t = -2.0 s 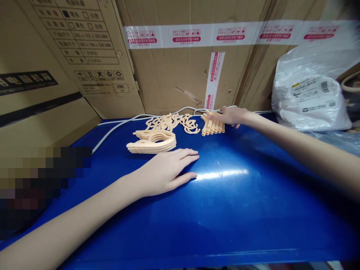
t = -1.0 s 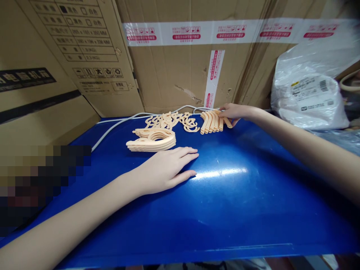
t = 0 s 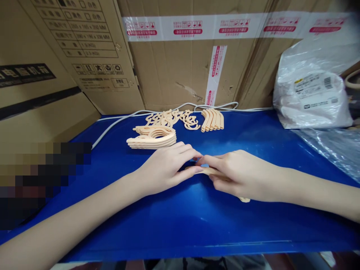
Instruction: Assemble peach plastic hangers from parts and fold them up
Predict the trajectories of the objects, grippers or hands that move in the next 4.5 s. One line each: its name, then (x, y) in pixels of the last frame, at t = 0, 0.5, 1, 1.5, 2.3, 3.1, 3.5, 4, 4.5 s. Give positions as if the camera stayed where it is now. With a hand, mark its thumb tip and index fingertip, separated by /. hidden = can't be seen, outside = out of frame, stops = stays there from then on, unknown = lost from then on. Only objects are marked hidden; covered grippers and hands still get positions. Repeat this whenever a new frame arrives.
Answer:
peach curved hanger arm: (217, 175) (214, 169) (219, 174) (212, 171) (220, 168) (221, 169) (221, 169) (222, 169) (224, 172)
peach curved hanger arm: (234, 125) (224, 142) (212, 165) (209, 165) (220, 162) (221, 162) stops
peach hanger hook: hidden hidden hidden hidden hidden hidden hidden (204, 109) (212, 130)
left hand: (201, 168)/(202, 162) (199, 172)/(201, 162) (196, 165)/(198, 162) (197, 172)/(201, 163) (202, 167)/(199, 169) (204, 171)/(202, 172) stops
right hand: (213, 178)/(209, 178) (211, 174)/(209, 174) (209, 174)/(212, 169) (209, 172)/(216, 169) (205, 122)/(209, 123) (189, 110)/(192, 114) (188, 111)/(190, 114) (200, 120)/(199, 123) (206, 143)/(206, 146)

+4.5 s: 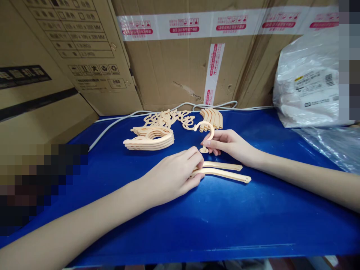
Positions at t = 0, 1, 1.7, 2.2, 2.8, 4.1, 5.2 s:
peach curved hanger arm: (220, 173) (198, 168) (191, 159) (192, 156) (194, 153) (195, 155) (188, 161)
left hand: (203, 174)/(199, 173) (190, 131)/(191, 141) (201, 171)/(187, 167) (195, 160)/(192, 162) (197, 157)/(195, 158) (198, 158)/(198, 154) (195, 162)/(198, 155)
right hand: (202, 144)/(203, 147) (203, 146)/(205, 150) (203, 145)/(204, 144) (207, 141)/(211, 135) (209, 140)/(205, 127) (206, 145)/(199, 130) (206, 147)/(198, 132)

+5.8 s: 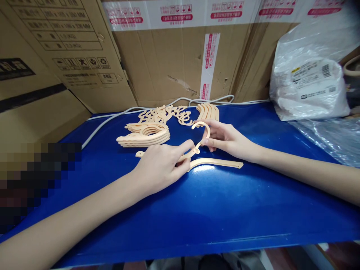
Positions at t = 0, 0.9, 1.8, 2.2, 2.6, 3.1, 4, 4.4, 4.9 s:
peach curved hanger arm: (183, 157) (186, 160) (173, 164) (172, 165) (170, 165) (170, 167) (173, 168) (177, 167) (178, 166)
peach curved hanger arm: (215, 161) (215, 161) (194, 163) (194, 160) (200, 149) (200, 152) (200, 155) stops
peach hanger hook: (205, 129) (202, 136) (193, 132) (190, 126) (188, 125) (190, 129) (190, 129) (194, 128) (196, 129)
left hand: (189, 159)/(191, 154) (191, 153)/(184, 163) (192, 151)/(192, 151) (194, 148)/(194, 154) (192, 144)/(196, 147) (193, 147)/(199, 148) (195, 150)/(196, 151) (195, 149)/(202, 150) (195, 150)/(203, 151)
right hand: (201, 143)/(192, 126) (198, 153)/(190, 136) (197, 165)/(198, 163) (199, 157)/(199, 158) (201, 151)/(205, 154) (197, 156)/(203, 154) (197, 159)/(206, 157) (198, 160)/(210, 160) (198, 159)/(209, 160)

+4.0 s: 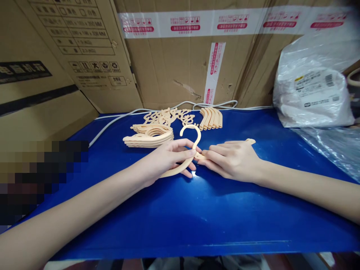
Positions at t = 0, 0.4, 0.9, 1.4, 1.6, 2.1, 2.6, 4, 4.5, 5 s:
peach curved hanger arm: (177, 170) (180, 168) (182, 168) (180, 167) (180, 168) (180, 169) (204, 172) (205, 164) stops
peach curved hanger arm: (204, 157) (204, 158) (204, 158) (212, 152) (207, 133) (200, 135) (206, 124) (203, 138) (202, 139) (201, 141)
peach hanger hook: (195, 132) (199, 132) (200, 133) (200, 134) (200, 135) (194, 135) (201, 129) (205, 144) (204, 145) (203, 147)
left hand: (199, 152)/(199, 154) (199, 152)/(206, 153) (198, 153)/(207, 154) (200, 153)/(203, 160) (201, 154)/(202, 162) (202, 156)/(203, 162) (209, 183)/(200, 184) (196, 167)/(196, 166) (193, 169)/(197, 167) (192, 169)/(197, 167)
right hand: (201, 162)/(209, 160) (202, 162)/(213, 163) (201, 162)/(212, 163) (201, 159)/(205, 152) (203, 157)/(203, 151) (199, 158)/(198, 149) (213, 136)/(212, 140) (213, 143)/(209, 144) (212, 142)/(208, 144) (207, 143)/(206, 145)

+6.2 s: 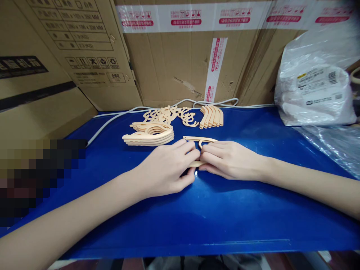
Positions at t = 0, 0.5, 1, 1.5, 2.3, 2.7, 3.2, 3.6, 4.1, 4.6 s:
peach curved hanger arm: (198, 164) (197, 162) (199, 163) (199, 159) (201, 158) (200, 158) (208, 155) (203, 153) stops
peach curved hanger arm: (206, 140) (208, 133) (209, 134) (212, 131) stops
peach hanger hook: (202, 143) (206, 139) (206, 140) (208, 137) stops
small peach hanger clip: hidden hidden hidden hidden (162, 113) outside (206, 153) (193, 149) (181, 145) (186, 152)
left hand: (194, 166)/(191, 167) (158, 106)/(167, 101) (154, 113)/(162, 115) (165, 105)/(165, 111) (166, 117)/(162, 114) (177, 3)/(176, 12) (204, 159)/(201, 152) (194, 149)/(188, 157) (184, 146)/(174, 156) (194, 154)/(178, 161)
right hand: (200, 168)/(206, 165) (202, 166)/(208, 165) (203, 166)/(203, 163) (204, 162)/(203, 159) (205, 162)/(203, 158) (205, 161)/(203, 158) (205, 160)/(207, 158) (203, 158)/(203, 156) (203, 158)/(202, 157) (203, 160)/(200, 157)

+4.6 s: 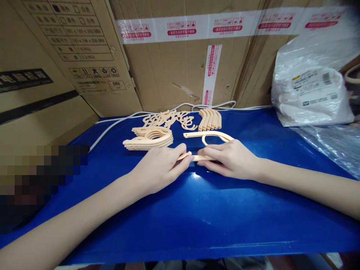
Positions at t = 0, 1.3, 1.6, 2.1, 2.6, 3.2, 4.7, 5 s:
peach curved hanger arm: (200, 157) (198, 156) (199, 155) (199, 155) (199, 156) (199, 158) (198, 161) (202, 169)
peach curved hanger arm: (208, 133) (208, 140) (209, 130) (210, 131) (209, 133) (208, 135) (206, 135) (202, 138)
peach hanger hook: (206, 139) (206, 143) (208, 136) (208, 137) (207, 139) (206, 140) (205, 142) (200, 144)
small peach hanger clip: (184, 156) (183, 158) (180, 156) (183, 155) (184, 155) (184, 159) (182, 164) (180, 176)
left hand: (192, 157)/(177, 165) (190, 162)/(173, 162) (194, 159)/(175, 166) (190, 159)/(177, 164) (191, 159)/(174, 159) (187, 160)/(174, 162) (187, 163)/(175, 166) (193, 178)/(175, 175)
right hand: (201, 163)/(198, 160) (201, 161)/(198, 157) (202, 160)/(200, 157) (200, 160)/(199, 158) (200, 160)/(199, 159) (200, 163)/(198, 162) (201, 166)/(199, 164) (201, 177)/(200, 167)

